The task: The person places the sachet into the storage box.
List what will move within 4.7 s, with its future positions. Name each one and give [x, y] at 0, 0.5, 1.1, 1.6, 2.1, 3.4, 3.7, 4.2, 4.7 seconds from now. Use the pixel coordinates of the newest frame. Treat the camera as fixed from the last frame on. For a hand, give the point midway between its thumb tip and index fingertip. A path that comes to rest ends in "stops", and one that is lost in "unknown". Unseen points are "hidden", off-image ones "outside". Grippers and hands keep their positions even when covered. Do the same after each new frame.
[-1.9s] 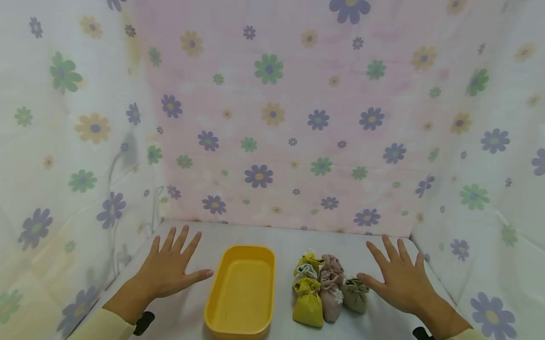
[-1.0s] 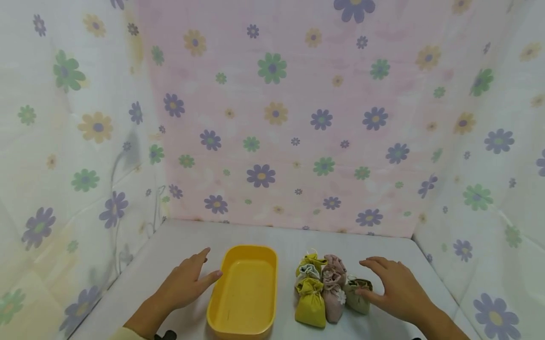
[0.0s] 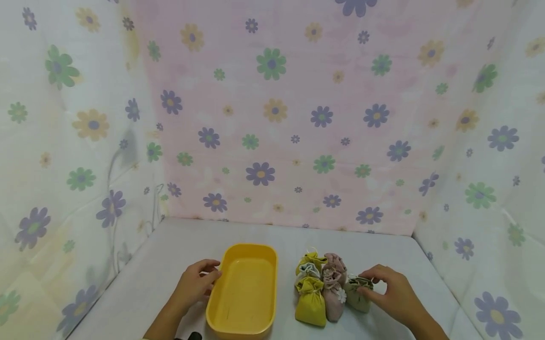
olive green drawstring sachet: [358, 296] [358, 296] [354, 288] [347, 282] [327, 272] [271, 253] [262, 256] [248, 262] [245, 264]
right hand: [353, 283] [354, 281] [350, 272] [340, 265] [323, 255] [265, 239] [254, 240] [240, 247] [237, 251]

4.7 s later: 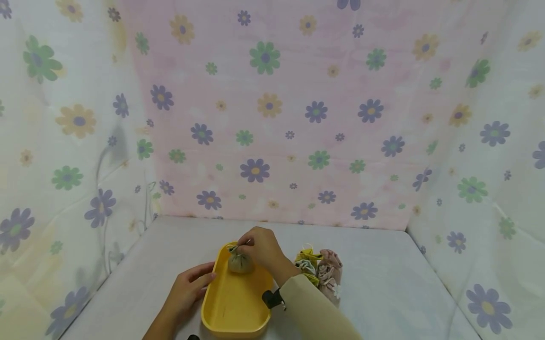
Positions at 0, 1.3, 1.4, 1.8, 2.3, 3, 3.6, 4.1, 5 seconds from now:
pink sachet with white flower: [330, 260] [330, 260] [330, 260] [330, 260] [329, 260] [335, 257] [331, 250] [319, 250] [280, 254]
right hand: [232, 249] [287, 244] [297, 243] [324, 244] [326, 256] [334, 242] [331, 234] [317, 234] [275, 238]

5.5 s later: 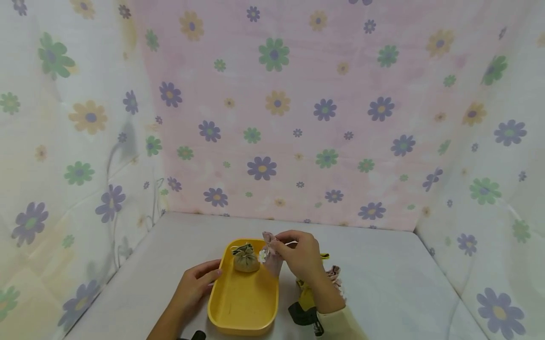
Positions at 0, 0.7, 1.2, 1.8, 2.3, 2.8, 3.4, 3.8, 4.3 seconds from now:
right hand: [267, 240] [262, 242] [261, 246] [262, 247] [270, 249] [288, 258] [310, 264] [314, 274] [311, 277]

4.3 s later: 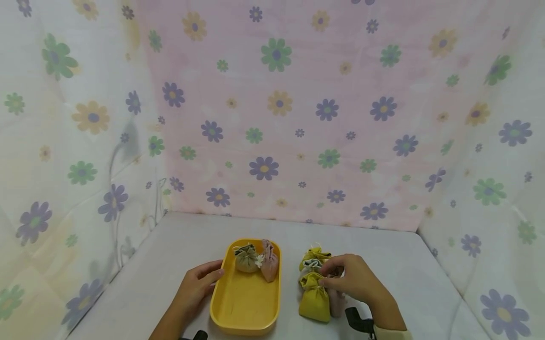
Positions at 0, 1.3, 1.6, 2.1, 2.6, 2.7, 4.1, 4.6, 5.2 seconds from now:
yellow drawstring sachet: [314, 299] [314, 300] [314, 298] [309, 294] [304, 281] [304, 281] [278, 271] [267, 270] [251, 271]
right hand: [313, 278] [312, 277] [311, 278] [308, 273] [302, 263] [302, 262] [275, 253] [261, 252] [245, 255]

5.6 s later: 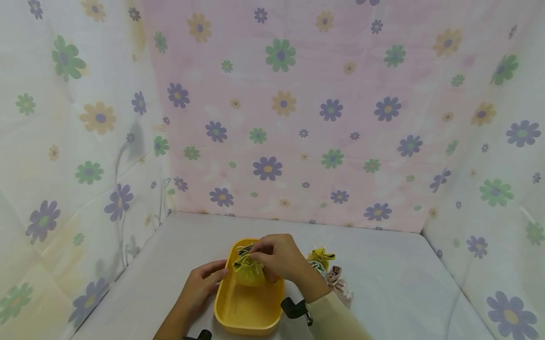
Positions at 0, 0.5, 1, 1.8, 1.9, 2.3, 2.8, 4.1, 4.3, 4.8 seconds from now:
pale mint drawstring sachet: [318, 270] [318, 270] [318, 270] [318, 270] [318, 270] [318, 270] [318, 270] [316, 280] stops
right hand: [245, 255] [242, 260] [256, 251] [281, 248] [286, 248] [302, 248] [312, 255] [312, 267] stops

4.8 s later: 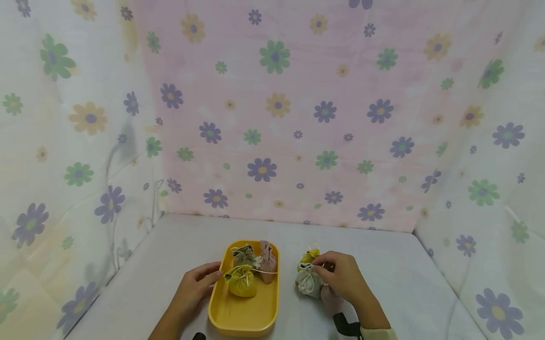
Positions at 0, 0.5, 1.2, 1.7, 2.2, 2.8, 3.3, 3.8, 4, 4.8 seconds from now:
pale mint drawstring sachet: [309, 281] [307, 281] [303, 277] [297, 271] [282, 270] [268, 279] [264, 280] [264, 283] [263, 283] [263, 289]
right hand: [307, 266] [306, 265] [303, 259] [294, 253] [279, 253] [263, 260] [257, 262] [256, 265] [259, 263] [259, 271]

